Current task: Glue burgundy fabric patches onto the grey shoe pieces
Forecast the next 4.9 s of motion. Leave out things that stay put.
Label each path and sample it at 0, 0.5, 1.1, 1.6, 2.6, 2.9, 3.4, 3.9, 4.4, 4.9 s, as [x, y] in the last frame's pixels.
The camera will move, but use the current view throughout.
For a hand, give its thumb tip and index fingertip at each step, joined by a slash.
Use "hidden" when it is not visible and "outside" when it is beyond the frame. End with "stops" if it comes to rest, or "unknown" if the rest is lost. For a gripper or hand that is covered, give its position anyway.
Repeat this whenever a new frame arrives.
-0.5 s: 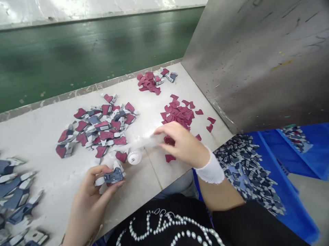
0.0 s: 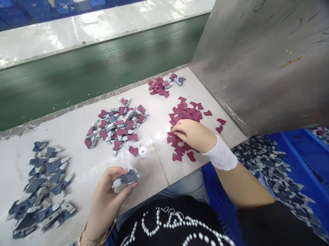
grey shoe piece: [127, 178] [138, 182] [137, 175] [136, 177] [136, 176] [136, 178] [135, 181] [133, 184] [133, 185] [134, 188]
burgundy fabric patch: hidden hidden [154, 172] [136, 182] [136, 177] [136, 179] [136, 184] [132, 189] [132, 192] [134, 195]
left hand: [133, 178]/[124, 172] [142, 187]/[135, 180] [143, 179]/[134, 175] [141, 183]/[131, 179] [144, 184]/[134, 178] [143, 185]/[133, 179] [140, 189]/[132, 185] [139, 194]/[129, 188] [139, 196]/[130, 190] [140, 201]/[131, 192]
right hand: [176, 132]/[173, 134] [172, 134]/[173, 136] [155, 172]/[149, 169] [140, 181]/[140, 178] [137, 176]/[142, 172] [136, 177]/[141, 174] [131, 184]/[132, 180] [132, 183]/[129, 184] [135, 185]/[134, 188] [137, 188]/[136, 191]

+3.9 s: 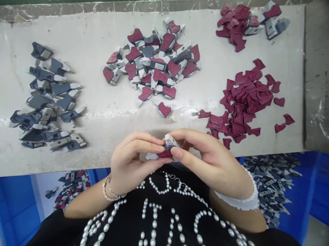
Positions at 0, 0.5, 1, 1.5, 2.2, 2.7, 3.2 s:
grey shoe piece: [167, 148] [168, 149] [171, 155] [172, 156] [166, 151] [166, 150] [172, 165]
burgundy fabric patch: [165, 154] [166, 157] [171, 162] [173, 164] hidden hidden hidden
left hand: [167, 160]/[162, 151] [169, 163]/[166, 154] [173, 170]/[170, 159] [174, 172]/[171, 159] [172, 158]/[167, 147] [171, 158]/[165, 152] [174, 170]/[172, 165]
right hand: [171, 147]/[164, 147] [175, 151]/[169, 153] [180, 157]/[173, 159] [180, 159]/[166, 153] [183, 156]/[160, 141] [177, 157]/[158, 141] [185, 172]/[163, 157]

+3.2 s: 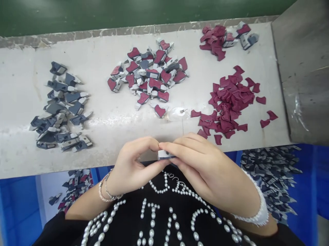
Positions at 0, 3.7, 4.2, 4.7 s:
translucent glue bottle: [178, 113] [178, 113] [172, 114] [198, 109]
grey shoe piece: [166, 154] [183, 85] stops
right hand: [176, 158]/[158, 146] [199, 112]/[202, 101] [166, 122]/[163, 110] [197, 109]/[191, 102]

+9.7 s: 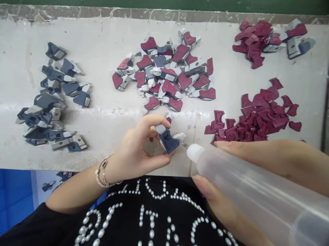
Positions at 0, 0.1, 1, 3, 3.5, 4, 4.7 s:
translucent glue bottle: hidden hidden [300, 151] [194, 118] stops
grey shoe piece: [169, 139] [169, 140] [164, 147] hidden [119, 180] [176, 144] [173, 145]
burgundy fabric patch: hidden hidden hidden [240, 134] [215, 153] [178, 151] [176, 148]
left hand: [172, 153]/[171, 127] [172, 154]/[171, 128] [174, 167]/[166, 137] unknown

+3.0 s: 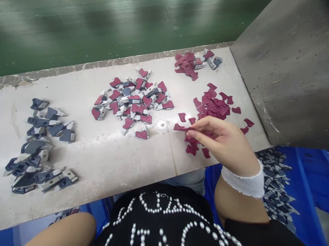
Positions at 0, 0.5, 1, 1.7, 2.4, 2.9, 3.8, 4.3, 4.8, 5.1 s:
grey shoe piece: hidden [103, 186] [151, 150] [148, 152] [147, 162] [149, 164] [150, 164] [145, 168] [148, 165] [148, 168]
burgundy fabric patch: [189, 129] [174, 148] [152, 155] [150, 153] [149, 166] [150, 170] [149, 170] hidden hidden hidden
right hand: [188, 131]/[191, 132] [178, 148]/[179, 149] [157, 159]/[162, 155] [153, 155]/[160, 150] [153, 159]/[152, 166] [154, 162]/[154, 166] [158, 168]/[154, 173] [166, 169]/[145, 167] [154, 169]/[157, 177] [154, 172]/[152, 176]

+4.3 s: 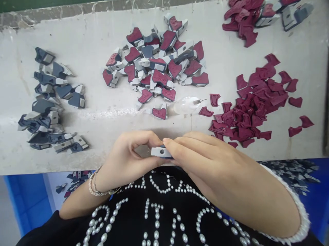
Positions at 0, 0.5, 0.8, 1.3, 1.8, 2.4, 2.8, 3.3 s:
translucent glue bottle: [187, 106] [187, 106] [187, 106] [187, 106] [187, 106] [187, 106] [201, 109] hidden
grey shoe piece: [162, 152] [166, 149] [166, 152] [168, 156] [165, 160] hidden hidden hidden
grey shoe piece: hidden hidden hidden hidden hidden hidden [69, 99] [131, 86]
left hand: [168, 159]/[161, 156] [168, 158]/[172, 148] [167, 162]/[174, 155] [171, 162]/[176, 162] [167, 160]/[169, 170] [91, 86]/[91, 78] [74, 98]/[79, 98] [156, 112]/[136, 82]
right hand: [189, 158]/[163, 151] [175, 157]/[176, 165] [175, 160]/[171, 163] [183, 154]/[174, 167] [180, 154]/[174, 170] [188, 117]/[187, 97] [201, 104]/[191, 85] unknown

